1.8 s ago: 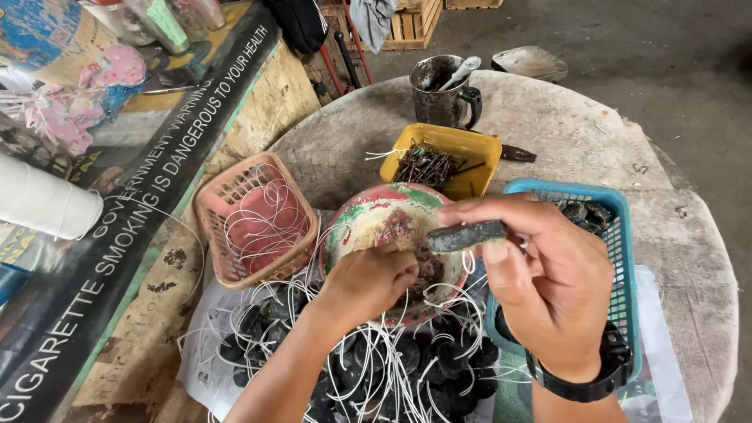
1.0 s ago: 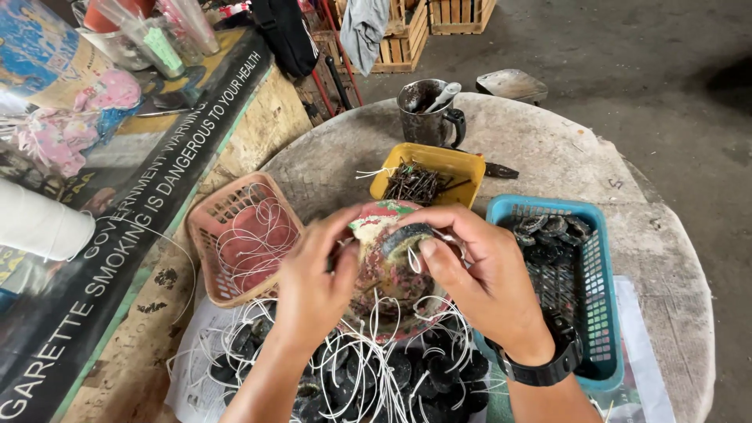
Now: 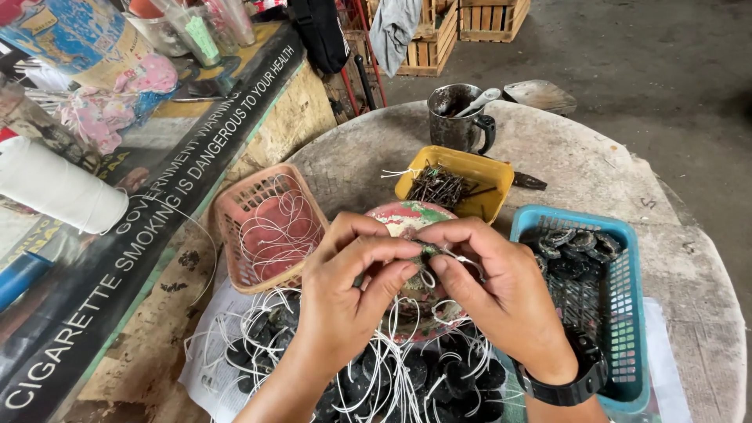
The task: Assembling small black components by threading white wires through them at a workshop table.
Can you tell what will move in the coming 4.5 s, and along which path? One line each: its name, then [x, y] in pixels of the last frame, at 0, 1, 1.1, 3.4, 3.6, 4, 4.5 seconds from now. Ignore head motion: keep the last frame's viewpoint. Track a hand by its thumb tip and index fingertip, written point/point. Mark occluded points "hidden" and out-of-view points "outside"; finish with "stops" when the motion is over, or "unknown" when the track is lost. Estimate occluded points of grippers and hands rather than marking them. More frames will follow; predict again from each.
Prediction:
black disc with white string: [425, 253] [437, 391] [390, 366] hidden hidden hidden hidden
black round disc: hidden hidden hidden hidden hidden [534, 243] [404, 286]
left hand: [410, 262]/[415, 246] [428, 386]/[427, 361] [379, 366]/[384, 337] unknown
right hand: [436, 259]/[422, 241] [435, 243]/[415, 229] [427, 244]/[409, 231] [547, 268]/[533, 253] [546, 273]/[534, 253] [537, 246]/[537, 225] [409, 297]/[404, 265]

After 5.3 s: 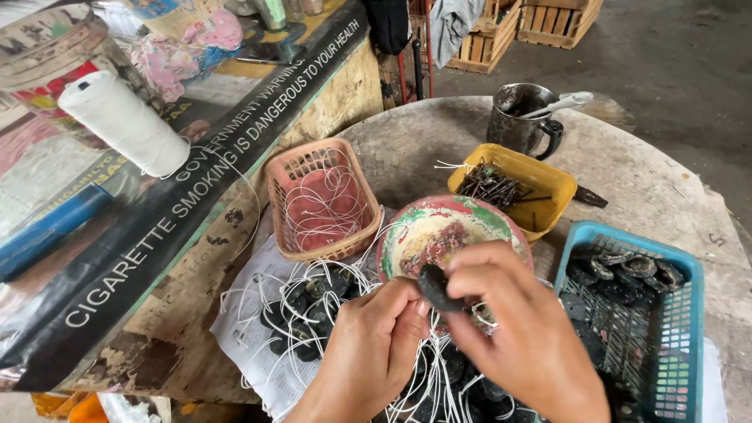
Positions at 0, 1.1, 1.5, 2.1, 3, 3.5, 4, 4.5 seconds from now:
black round disc: [437, 288] [268, 348] [349, 349] [432, 328] [501, 354] [481, 365] [445, 345] [471, 254]
white string loop: hidden hidden [413, 285] [492, 314] [570, 334] [543, 325] [502, 309] [541, 298]
left hand: [420, 304]/[423, 317] [260, 360]/[275, 384] [340, 362]/[346, 380] [419, 337]/[421, 356] [483, 353]/[477, 348] [466, 371]/[453, 360] [431, 351]/[432, 361] [454, 277]/[460, 277]
right hand: [453, 300]/[456, 290] outside/[383, 416] [507, 267]/[478, 282] [613, 236]/[616, 238] [678, 244]/[684, 242] [597, 214]/[596, 209] [622, 216]/[615, 212] [472, 275]/[472, 242]

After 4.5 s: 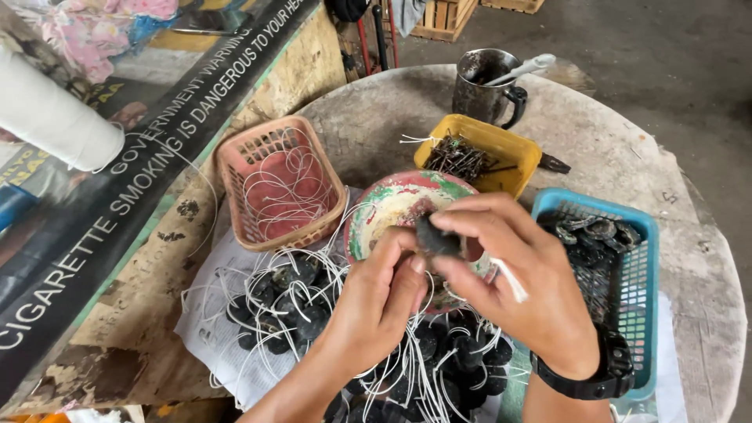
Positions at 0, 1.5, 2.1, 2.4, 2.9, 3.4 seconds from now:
black round disc: [436, 236] [523, 205] [478, 209] [463, 208] [465, 215] [452, 238]
white string loop: [508, 278] [607, 268] [567, 260] [553, 259] [558, 265] [583, 249]
left hand: [420, 261]/[427, 260] [423, 229]/[430, 246] [453, 245]/[453, 240] [449, 235]/[437, 225] [457, 233]/[438, 200] [449, 255]/[427, 239]
right hand: [437, 259]/[435, 224] [539, 219]/[521, 189] [492, 223]/[486, 196] [481, 226]/[478, 197] [478, 231]/[476, 207] [533, 211]/[488, 193]

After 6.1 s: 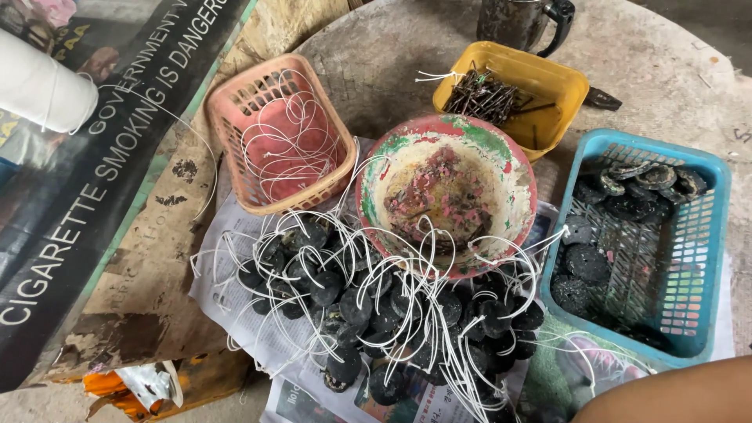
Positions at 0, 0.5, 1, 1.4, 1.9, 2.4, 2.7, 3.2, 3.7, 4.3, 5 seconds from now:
black round disc: hidden hidden hidden [682, 179] [617, 176] [426, 239] [401, 236] [412, 218] [408, 233] [262, 330] hidden

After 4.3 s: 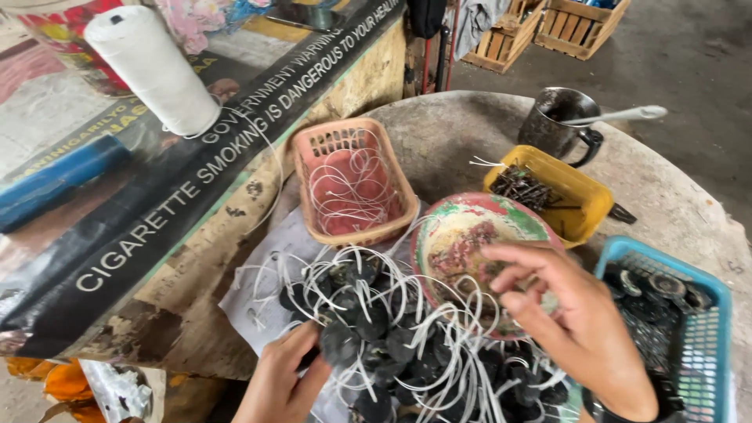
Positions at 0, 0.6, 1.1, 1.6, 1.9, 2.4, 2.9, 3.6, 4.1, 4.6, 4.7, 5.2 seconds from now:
black round disc: [338, 343] hidden hidden [261, 384] [293, 333] [416, 345] [442, 359] [499, 334] [559, 269] [626, 268] [642, 259] [687, 252]
white string loop: hidden hidden [351, 178] [345, 171] [381, 301] [440, 306] [508, 298] [607, 323] [560, 315] [639, 288] [651, 280] [726, 278]
right hand: [502, 294]/[484, 253] [371, 187]/[373, 183] [373, 174]/[373, 168] [397, 132]/[390, 132] [439, 214]/[415, 216] [505, 241]/[493, 243] [578, 253]/[572, 252] outside [572, 287]/[574, 261] [662, 277]/[622, 250] [668, 269]/[638, 241] [708, 260]/[677, 234]

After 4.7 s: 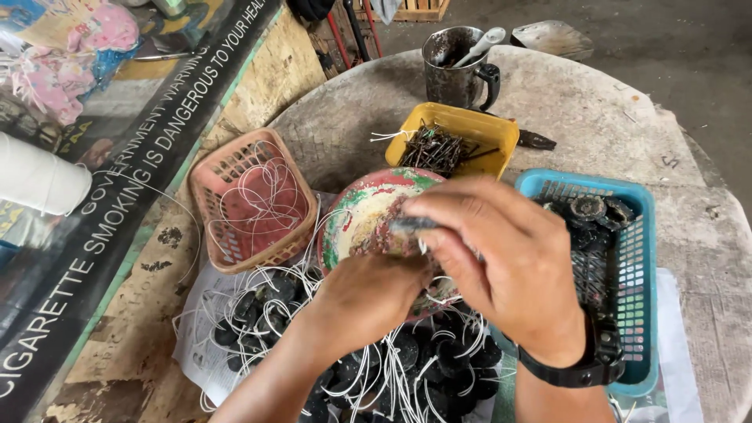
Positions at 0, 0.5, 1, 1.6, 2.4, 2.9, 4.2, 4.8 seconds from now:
black round disc: [412, 223] [455, 202] [454, 195] [420, 206] [413, 200] [398, 205] hidden hidden
white string loop: [423, 244] [497, 219] [482, 200] [455, 204] [456, 199] [400, 208] hidden hidden
left hand: [426, 278]/[415, 283] [395, 275]/[389, 290] [391, 240]/[392, 235] [379, 212]/[369, 206] [400, 212]/[369, 229] [381, 205]/[372, 226] [378, 407]/[376, 411] outside/[311, 422]
right hand: [429, 230]/[409, 203] [466, 207]/[446, 183] [462, 197]/[449, 177] [444, 208]/[416, 181] [428, 211]/[407, 174] [444, 187]/[412, 156] [641, 203]/[645, 183] [555, 202]/[535, 203]

